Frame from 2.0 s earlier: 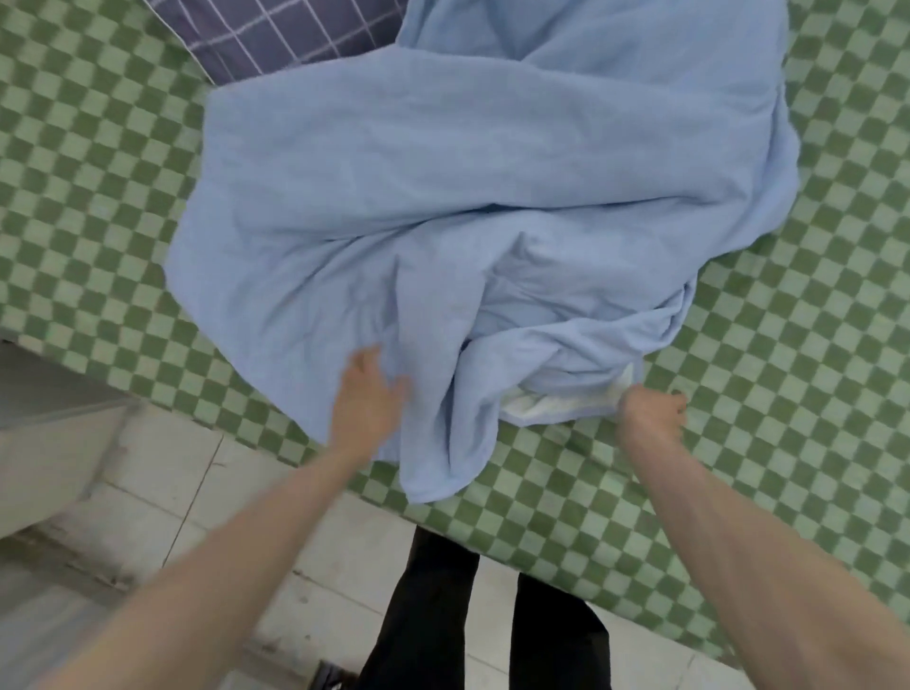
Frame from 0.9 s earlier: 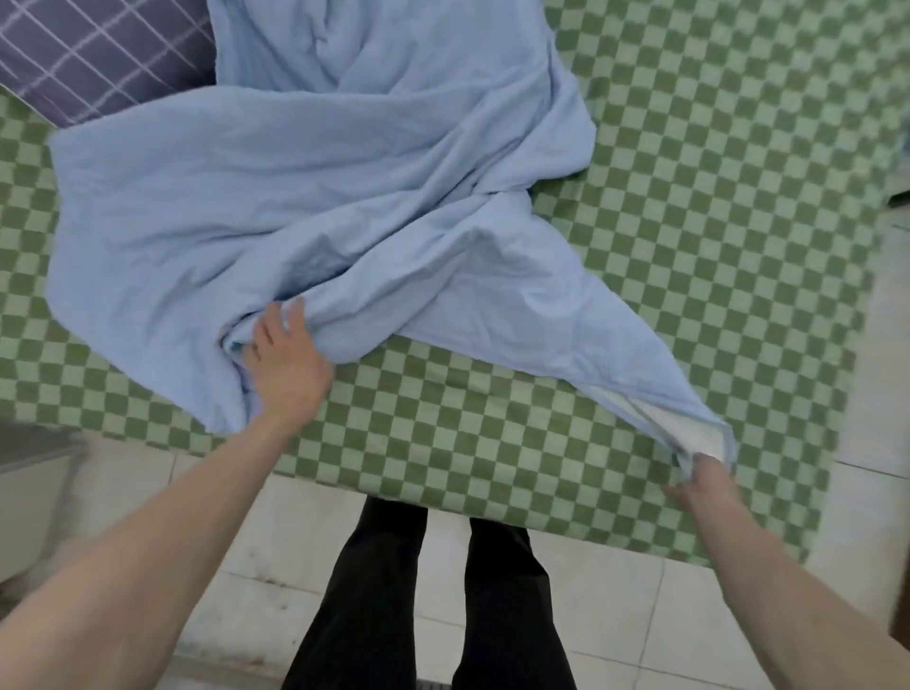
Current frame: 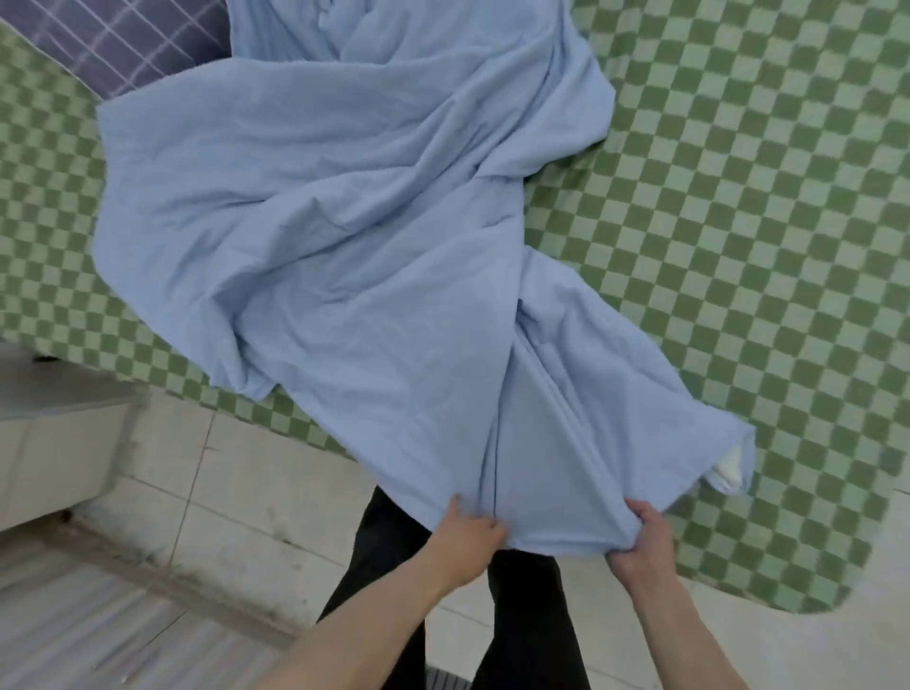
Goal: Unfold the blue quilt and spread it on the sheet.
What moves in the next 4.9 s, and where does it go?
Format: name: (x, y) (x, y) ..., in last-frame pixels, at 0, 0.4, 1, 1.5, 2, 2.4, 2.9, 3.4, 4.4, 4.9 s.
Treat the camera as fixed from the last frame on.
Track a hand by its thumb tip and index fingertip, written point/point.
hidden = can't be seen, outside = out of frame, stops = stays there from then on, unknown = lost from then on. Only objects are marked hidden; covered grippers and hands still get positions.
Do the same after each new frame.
light blue quilt: (391, 256) (399, 282) (373, 296) (393, 282) (567, 320) (642, 318) (585, 327) (478, 327) (575, 268) outside
left hand: (475, 533)/(488, 523) (459, 576)/(466, 575) (442, 557)/(441, 555) (475, 468)/(460, 441) (624, 458)/(593, 434) (743, 351)/(661, 345) (614, 531)/(606, 532) (448, 379)/(441, 373) (565, 294)/(574, 324) (762, 552)/(776, 575)
right hand: (614, 503)/(621, 496) (626, 602)/(628, 602) (626, 394)/(683, 374) (758, 487)/(760, 494) outside (865, 376)/(858, 369) (689, 247)/(701, 215) (509, 436)/(492, 421) outside outside

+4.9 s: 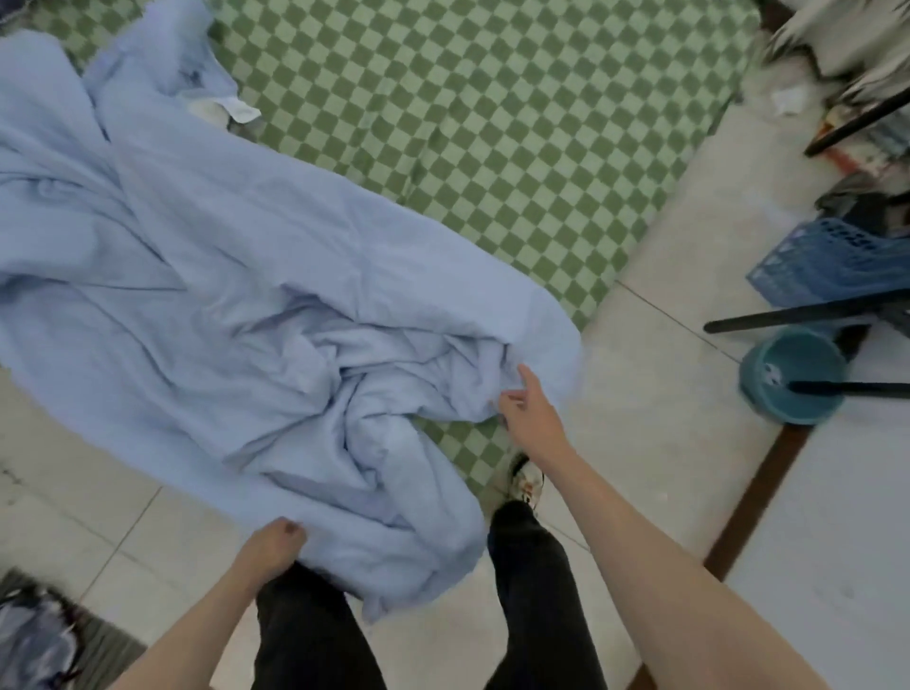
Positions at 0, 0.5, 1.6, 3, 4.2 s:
light blue quilt: (242, 313) (313, 284) (373, 234) (461, 99) (542, 111)
left hand: (301, 531)/(301, 551) (718, 489)/(701, 490) (520, 304)/(521, 317) (724, 81)/(715, 96) (700, 42)/(704, 37)
right hand: (500, 396)/(511, 369) (773, 658)/(780, 680) (654, 132)/(615, 116) outside outside

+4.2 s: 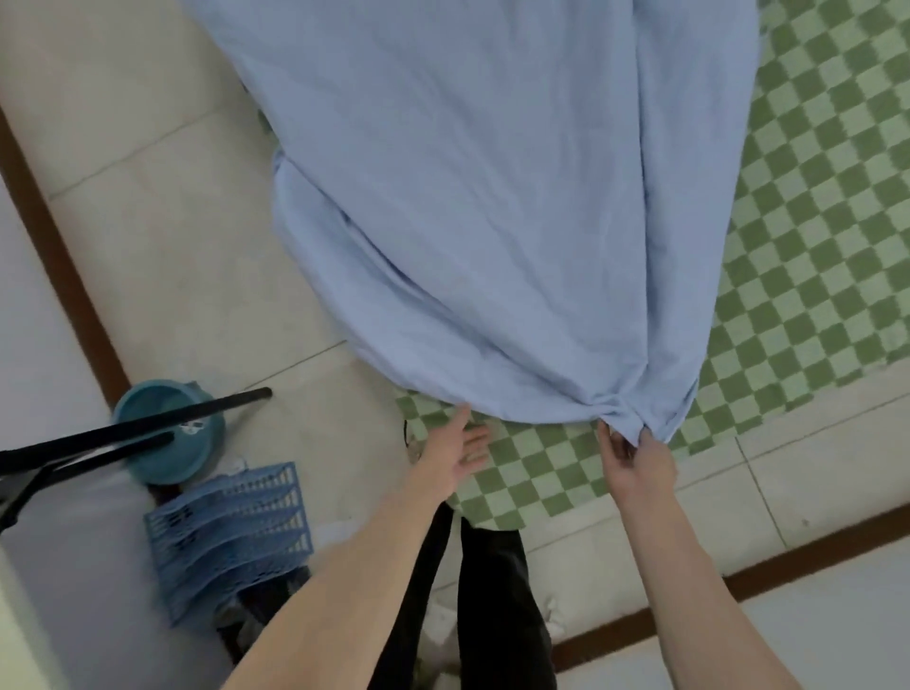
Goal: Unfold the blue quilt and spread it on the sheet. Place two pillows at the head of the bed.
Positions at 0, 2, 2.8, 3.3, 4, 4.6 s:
light blue quilt: (498, 156) (543, 100) outside (763, 28) outside outside
left hand: (474, 398)/(480, 415) (637, 398)/(635, 386) (738, 362)/(676, 298) (756, 387)/(752, 395) outside/(894, 207) outside
right hand: (631, 425)/(630, 411) (787, 308)/(774, 312) outside outside outside outside

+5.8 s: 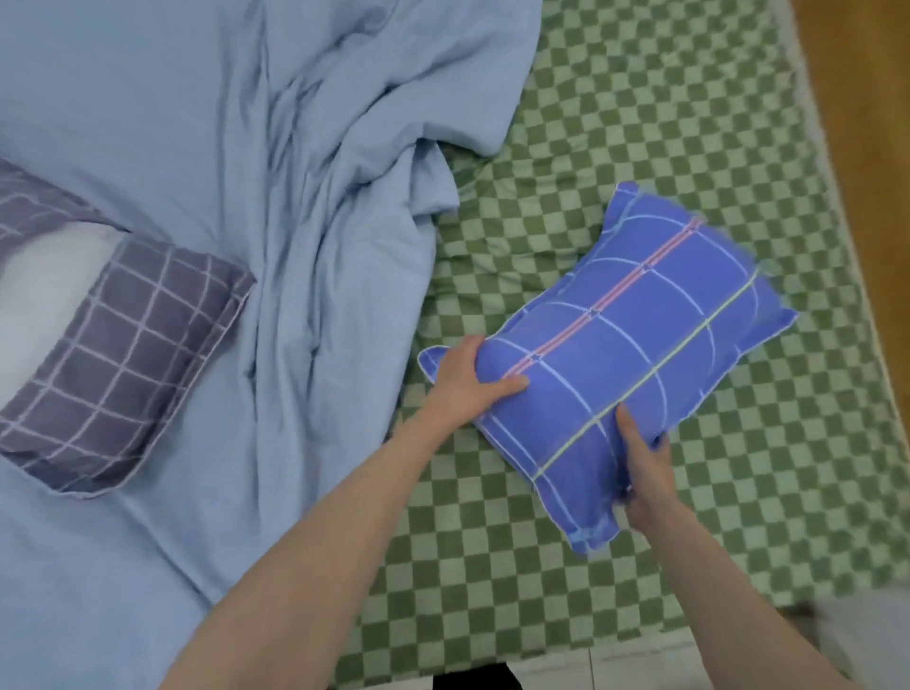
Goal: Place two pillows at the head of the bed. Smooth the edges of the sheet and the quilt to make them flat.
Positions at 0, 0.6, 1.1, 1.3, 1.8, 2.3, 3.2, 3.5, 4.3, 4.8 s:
blue plaid pillow: (611, 356) (398, 191) (19, 192) (52, 191) (218, 238) (218, 238) hidden hidden hidden hidden
green checkered sheet: (569, 213) (569, 213) (569, 213) (569, 213) (592, 334) (597, 373) (532, 475) (531, 486) (602, 407) (677, 366)
left hand: (533, 385)/(489, 347) (229, 330)/(221, 305) outside outside (469, 524)/(471, 508) (454, 641)/(444, 617) outside outside (677, 554)/(655, 538) (701, 517)/(690, 513)
right hand: (612, 407)/(641, 410) (381, 308)/(431, 260) (183, 327)/(232, 283) (423, 358)/(449, 344) (555, 454)/(546, 447) (585, 571)/(577, 551) (587, 657)/(576, 647) (586, 678)/(571, 662) (765, 570)/(756, 577) (877, 472)/(880, 470)

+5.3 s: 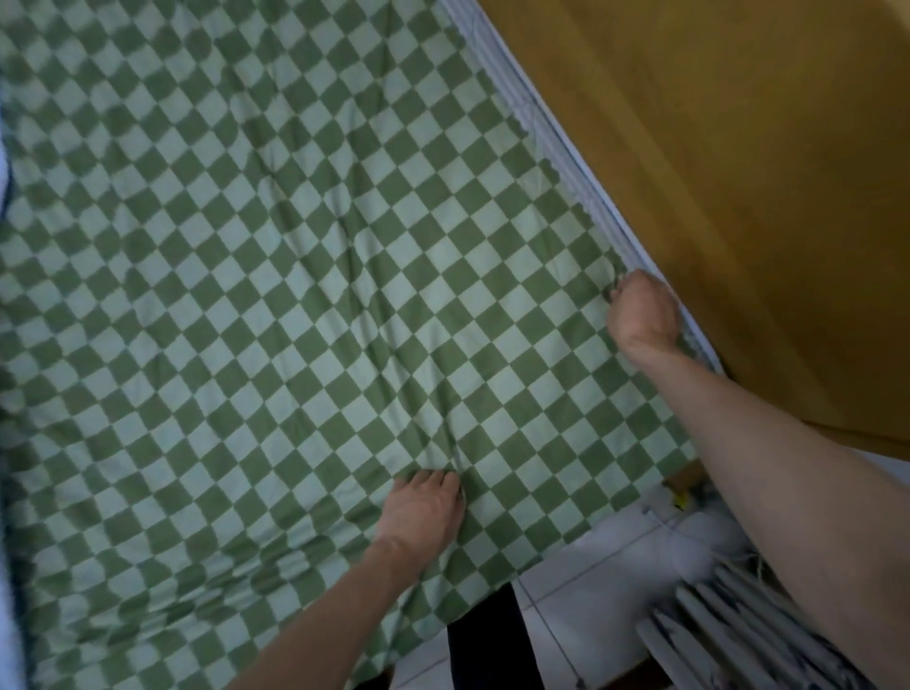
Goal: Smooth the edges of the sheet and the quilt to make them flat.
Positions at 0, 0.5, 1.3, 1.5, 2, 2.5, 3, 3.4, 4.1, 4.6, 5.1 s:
green checkered sheet: (270, 313) (301, 296) (364, 348) (363, 351) (348, 392) (215, 491) (172, 545) (126, 619) (124, 626) (145, 653) (153, 634)
left hand: (465, 491)/(451, 493) (472, 473)/(472, 475) (483, 566)/(494, 541) (495, 577)/(509, 542) (385, 597)/(382, 597) outside outside outside outside outside outside
right hand: (627, 294)/(627, 297) (668, 305)/(672, 289) (704, 428)/(715, 440) (726, 441)/(732, 446) (598, 499)/(595, 505) outside outside outside outside outside outside

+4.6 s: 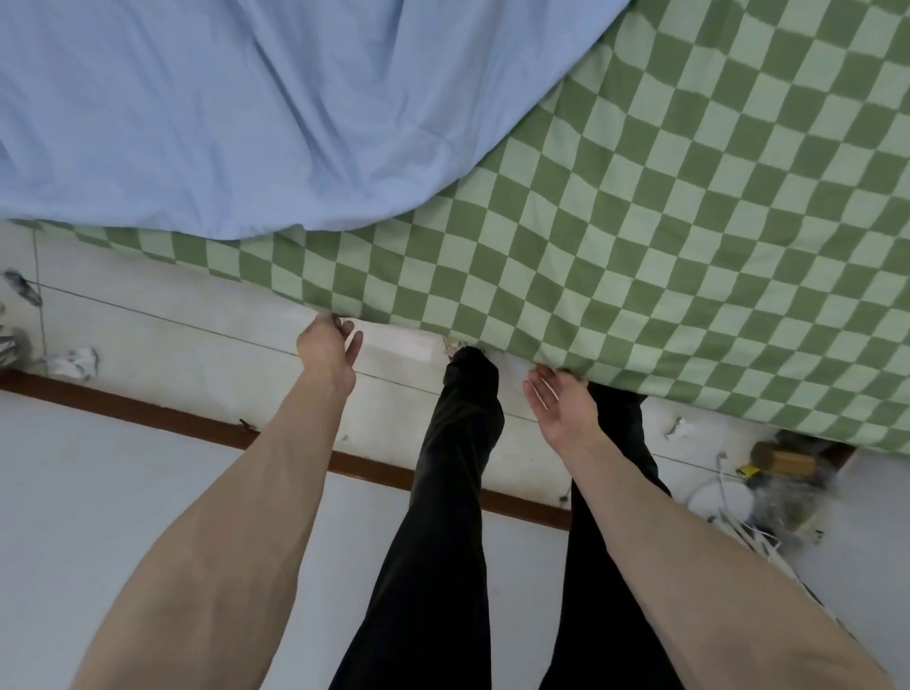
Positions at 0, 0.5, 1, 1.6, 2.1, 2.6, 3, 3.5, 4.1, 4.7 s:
light blue quilt: (256, 100) (256, 100) (256, 100) (256, 100) (256, 100) (256, 100) outside outside outside outside
green checkered sheet: (682, 228) (694, 218) (760, 93) stops
left hand: (337, 322)/(343, 318) (340, 322)/(347, 296) (603, 382)/(602, 382) (897, 334)/(906, 287) outside (873, 171)/(856, 121) (595, 45)/outside (729, 8)/(705, 30) (634, 206)/(614, 167) (600, 212)/(577, 229)
right hand: (553, 372)/(552, 364) (548, 370)/(545, 360) (734, 410)/(711, 405) outside outside outside outside outside outside/(895, 247) outside

